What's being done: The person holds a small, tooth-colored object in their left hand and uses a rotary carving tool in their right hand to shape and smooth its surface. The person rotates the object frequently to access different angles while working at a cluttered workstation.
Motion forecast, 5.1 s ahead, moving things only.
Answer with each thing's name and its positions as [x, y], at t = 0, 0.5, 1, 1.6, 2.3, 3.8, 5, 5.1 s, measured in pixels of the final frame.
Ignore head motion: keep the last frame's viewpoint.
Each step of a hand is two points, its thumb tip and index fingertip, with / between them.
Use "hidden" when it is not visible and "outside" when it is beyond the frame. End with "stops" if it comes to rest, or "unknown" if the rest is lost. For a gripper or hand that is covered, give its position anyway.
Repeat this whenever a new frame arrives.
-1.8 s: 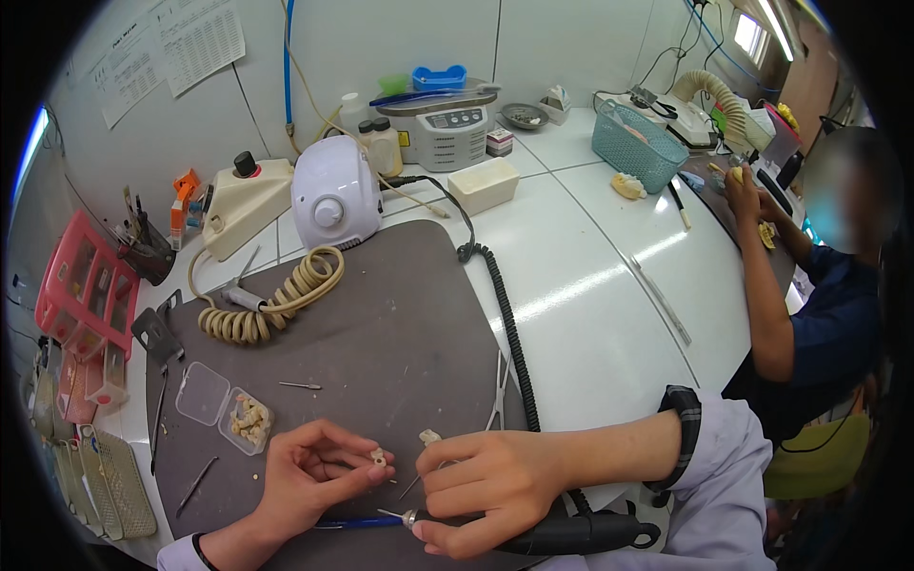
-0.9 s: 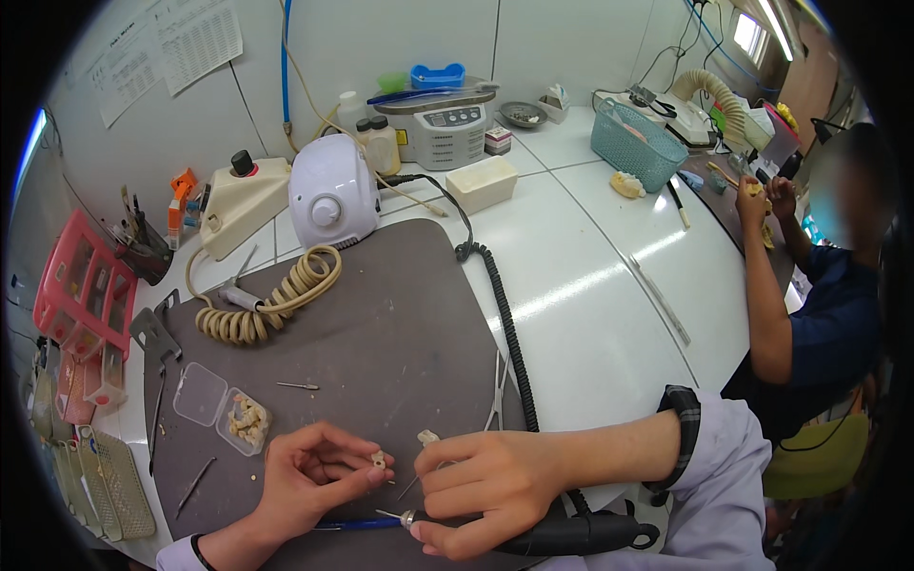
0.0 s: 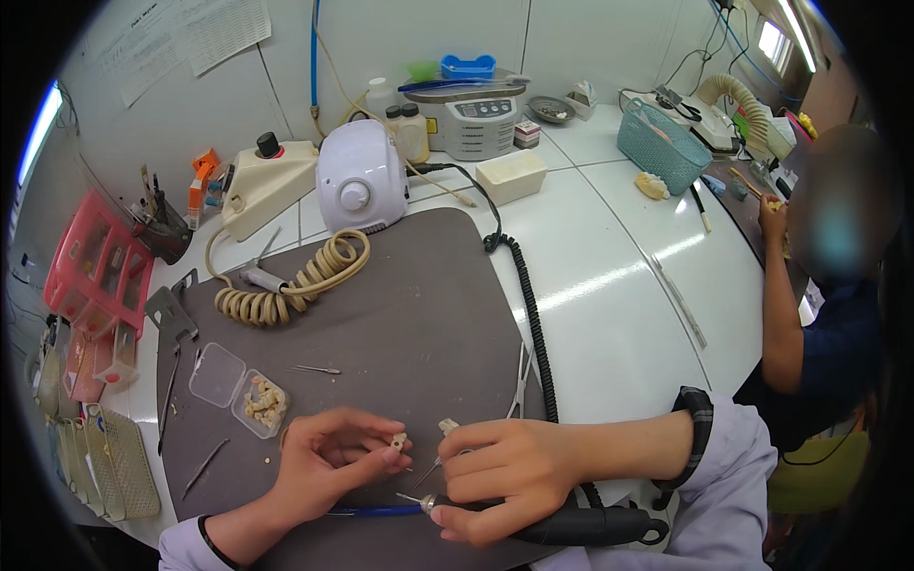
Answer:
black rotary carving handpiece: [554, 525] [543, 473] [534, 473] [525, 474] [529, 476] [530, 476] [549, 458] [551, 456]
right hand: [445, 519]/[456, 509] [453, 462]/[454, 442] [443, 468]/[440, 451] [442, 478]/[436, 457] [442, 479]/[435, 460] [441, 476]/[438, 461] [457, 469]/[456, 447] [456, 468]/[455, 445]

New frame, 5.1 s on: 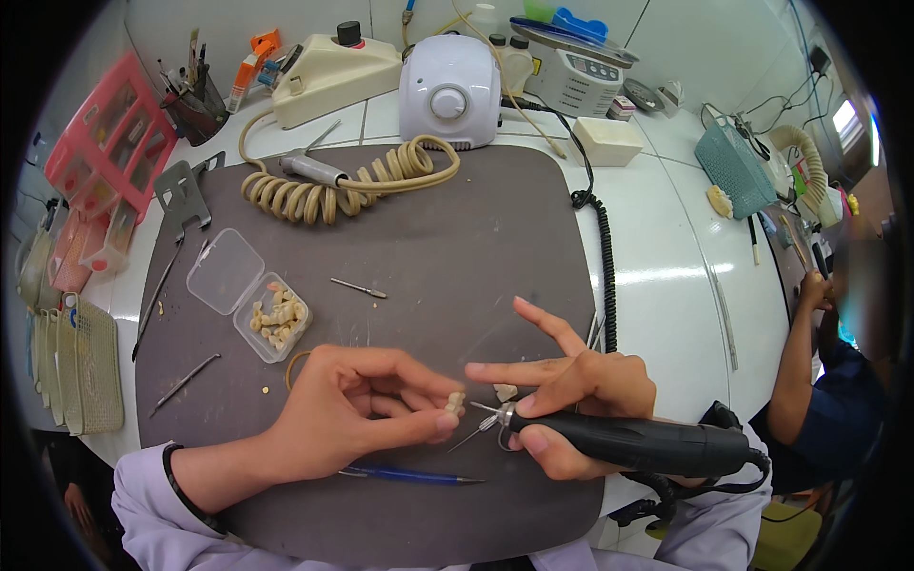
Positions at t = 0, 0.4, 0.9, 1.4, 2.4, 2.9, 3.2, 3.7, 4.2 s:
black rotary carving handpiece: [630, 443] [620, 443] [614, 453] [618, 421] [613, 416] stops
left hand: [442, 424]/[445, 394] [442, 417]/[449, 372] [443, 420]/[444, 379] [443, 427]/[455, 386] [445, 415]/[459, 389] unknown

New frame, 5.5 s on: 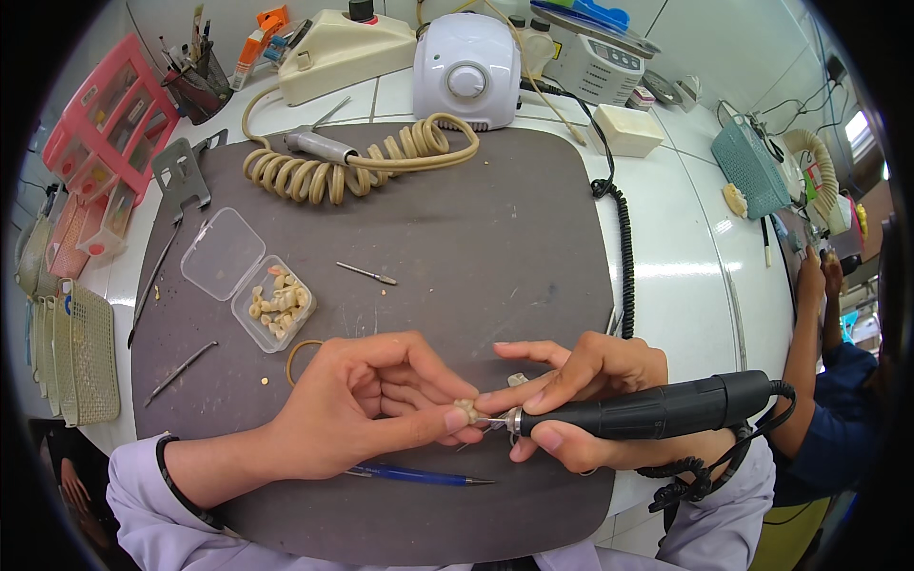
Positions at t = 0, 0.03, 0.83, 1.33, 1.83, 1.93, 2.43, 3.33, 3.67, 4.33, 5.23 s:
small tooth-colored dental piece: [466, 410] [466, 410] [466, 412] [465, 412] [465, 411] [465, 411] [466, 413] [459, 385] [451, 372] [462, 372] [470, 392]
black rotary carving handpiece: [641, 414] [644, 410] [642, 411] [638, 411] [639, 412] [639, 412] [639, 414] [646, 398] [645, 399] [619, 436] [628, 434]
right hand: [538, 438]/[545, 410] [538, 439]/[544, 411] [540, 436]/[547, 409] [535, 437]/[544, 409] [536, 441]/[545, 413] [537, 441]/[546, 414] [535, 439]/[541, 408] [564, 399]/[566, 362] [566, 382]/[576, 348] [524, 426]/[534, 378] [519, 430]/[534, 395]

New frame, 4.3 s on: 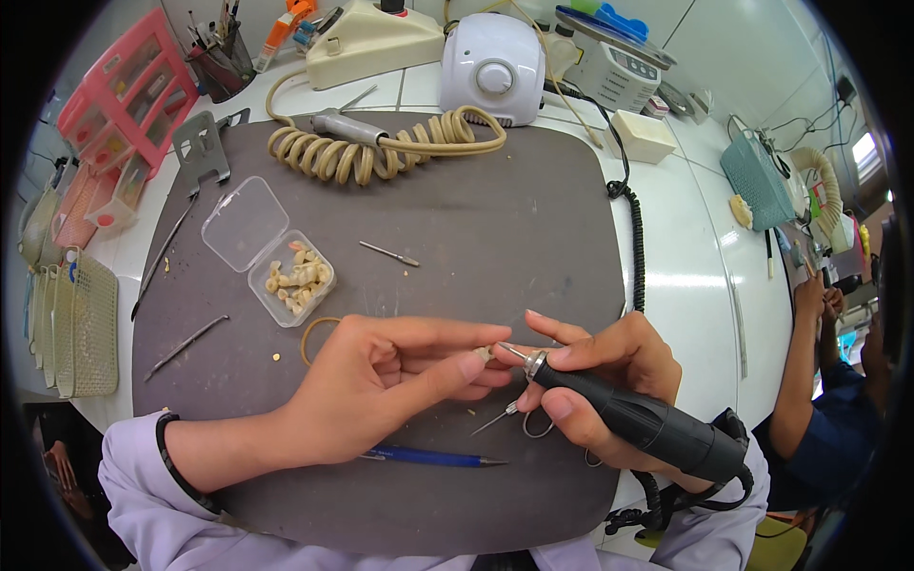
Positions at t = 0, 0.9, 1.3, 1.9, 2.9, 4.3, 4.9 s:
small tooth-colored dental piece: [483, 354] [489, 375] [485, 373] [487, 373] [489, 374] hidden [490, 378]
left hand: [482, 366]/[505, 331] [476, 392]/[497, 349] [475, 393]/[492, 352] [474, 393]/[494, 353] [480, 388]/[500, 352] unknown
right hand: [543, 409]/[555, 361] [536, 415]/[554, 378] [538, 412]/[552, 378] [546, 411]/[559, 378] [537, 415]/[555, 382] stops

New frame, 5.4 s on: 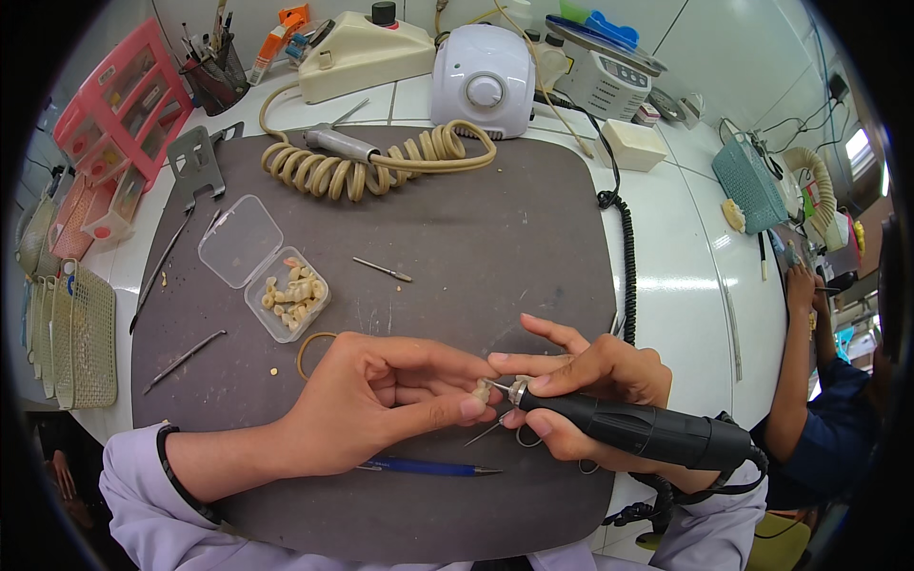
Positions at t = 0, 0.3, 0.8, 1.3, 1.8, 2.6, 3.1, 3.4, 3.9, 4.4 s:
black rotary carving handpiece: [633, 428] [637, 430] [634, 431] [634, 430] [633, 428] [660, 403] [672, 409] [606, 467] [583, 482] [599, 470]
right hand: [527, 430]/[540, 394] [536, 425]/[553, 393] [534, 426]/[544, 395] [531, 423]/[544, 395] [530, 422]/[543, 394] [570, 373]/[583, 341] [595, 336]/[624, 315] [527, 405]/[547, 400] [505, 422]/[522, 418] [517, 415]/[536, 406]

